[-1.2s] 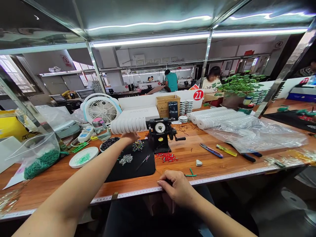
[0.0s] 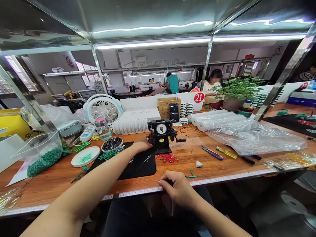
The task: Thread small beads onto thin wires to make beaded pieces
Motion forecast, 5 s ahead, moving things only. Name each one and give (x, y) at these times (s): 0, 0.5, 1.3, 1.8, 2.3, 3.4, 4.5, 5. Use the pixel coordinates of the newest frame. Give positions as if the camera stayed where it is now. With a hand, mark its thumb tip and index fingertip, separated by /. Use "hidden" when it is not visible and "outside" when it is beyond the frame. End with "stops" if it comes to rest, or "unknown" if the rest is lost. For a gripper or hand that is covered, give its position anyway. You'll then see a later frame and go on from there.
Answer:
thin dark wire with beaded end: (169, 182) (170, 182) (157, 191) (151, 189) (152, 194) (153, 195) (157, 188) (161, 180)
left hand: (153, 144)/(149, 145) (149, 144)/(145, 147) (166, 209)/(167, 212) (149, 190)/(151, 194) (149, 190)/(151, 197) (151, 191)/(151, 201) (157, 189)/(158, 202) (163, 184)/(168, 184)
right hand: (161, 181)/(162, 187) (161, 181)/(163, 187) (157, 197)/(157, 204) (156, 194)/(156, 203) (157, 203)/(155, 209) (159, 204)/(156, 210) (159, 195)/(160, 205) (165, 181)/(164, 188)

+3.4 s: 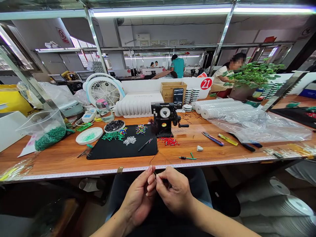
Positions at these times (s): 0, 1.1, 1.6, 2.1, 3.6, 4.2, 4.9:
thin dark wire with beaded end: (155, 171) (158, 165) (162, 158) (154, 162) (163, 157) (158, 156) (154, 160)
left hand: (152, 167)/(152, 176) (158, 166)/(159, 177) (164, 162)/(168, 163) (152, 164)/(153, 165) (164, 156)/(166, 159) (144, 147)/(148, 147) (135, 154)/(138, 156)
right hand: (160, 178)/(157, 183) (160, 171)/(160, 179) (166, 159)/(166, 165) (161, 164)/(159, 167) (166, 159)/(165, 160) (168, 160)/(168, 165) (168, 162)/(171, 168)

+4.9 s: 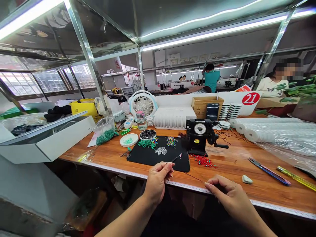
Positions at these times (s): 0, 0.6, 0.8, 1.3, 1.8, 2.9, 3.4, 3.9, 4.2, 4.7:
thin dark wire with beaded end: (190, 175) (185, 174) (186, 173) (197, 181) (200, 185) (198, 187) (198, 180) (195, 172) (196, 172) (198, 172)
small silver bead: hidden hidden hidden hidden hidden hidden (169, 152) (189, 167) (189, 168) hidden
left hand: (172, 164)/(174, 167) (169, 165)/(173, 167) (169, 164)/(173, 167) (188, 172)/(191, 172) (158, 154)/(160, 153) (157, 153)/(159, 154) (169, 153)/(169, 155) (188, 168)/(185, 166) (188, 167)/(180, 167) (193, 172)/(187, 169)
right hand: (207, 183)/(209, 191) (208, 183)/(213, 192) (209, 182)/(211, 189) (199, 182)/(200, 191) (202, 186)/(203, 196) (201, 190)/(201, 199) (200, 184)/(202, 192) (195, 177)/(197, 185) stops

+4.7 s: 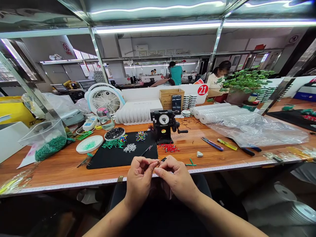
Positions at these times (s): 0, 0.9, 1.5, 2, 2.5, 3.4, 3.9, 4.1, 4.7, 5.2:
thin dark wire with beaded end: (160, 163) (165, 162) (166, 164) (167, 166) (166, 168) (165, 168) (165, 173) (165, 176) (167, 174) (167, 165)
left hand: (155, 164)/(150, 163) (162, 163)/(157, 162) (163, 164)/(162, 163) (163, 167)/(164, 166) (162, 169)/(165, 169) (160, 170)/(165, 172) (162, 178)/(165, 183) (162, 180)/(165, 186) (160, 178)/(161, 185) (162, 168)/(159, 174)
right hand: (157, 168)/(158, 175) (166, 154)/(166, 158) (171, 160)/(166, 166) (170, 164)/(165, 166) (169, 169)/(164, 167) (168, 169)/(167, 173) (168, 175)/(166, 180) (168, 173)/(167, 178) (166, 137)/(166, 138) (160, 184)/(159, 194)

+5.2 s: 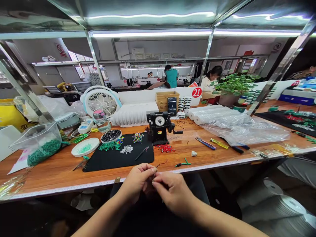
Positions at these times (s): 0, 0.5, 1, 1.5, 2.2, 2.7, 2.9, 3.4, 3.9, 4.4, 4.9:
thin dark wire with beaded end: (163, 164) (156, 171) (158, 160) (160, 159) (157, 159) (158, 160) (158, 160) (158, 161) (158, 159) (157, 158) (152, 153)
left hand: (158, 168)/(156, 173) (155, 164)/(151, 169) (156, 165)/(151, 169) (155, 165)/(151, 168) (156, 165)/(153, 169) (157, 165)/(152, 169) (156, 166)/(152, 169) (153, 164)/(150, 169) (152, 164)/(150, 167) (153, 162)/(150, 166) (153, 162)/(157, 164)
right hand: (156, 182)/(155, 192) (160, 173)/(158, 173) (162, 160)/(160, 163) (163, 159)/(161, 162) (159, 164)/(157, 167) (161, 167)/(158, 168) (161, 167)/(158, 169) (157, 171)/(159, 172) (159, 162)/(158, 164) (158, 164)/(158, 166) (155, 150)/(154, 153)

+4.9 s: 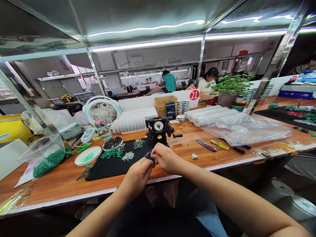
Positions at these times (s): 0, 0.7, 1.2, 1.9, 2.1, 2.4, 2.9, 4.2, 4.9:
thin dark wire with beaded end: (152, 159) (151, 167) (152, 160) (149, 161) (150, 160) (148, 166) (150, 162) (146, 161) (147, 157)
left hand: (153, 167)/(157, 169) (150, 164)/(149, 167) (150, 167)/(155, 167) (146, 168)/(152, 166) (148, 167)/(153, 167) (147, 163)/(147, 166) (147, 169)/(153, 167) (146, 163)/(147, 167) (144, 166)/(148, 167)
right hand: (155, 156)/(153, 159) (154, 171)/(152, 172) (151, 154)/(151, 156) (150, 155)/(148, 159) (150, 155)/(150, 157) (148, 171)/(151, 174) (149, 155)/(148, 158) (150, 157)/(152, 159) (153, 164)/(146, 166)

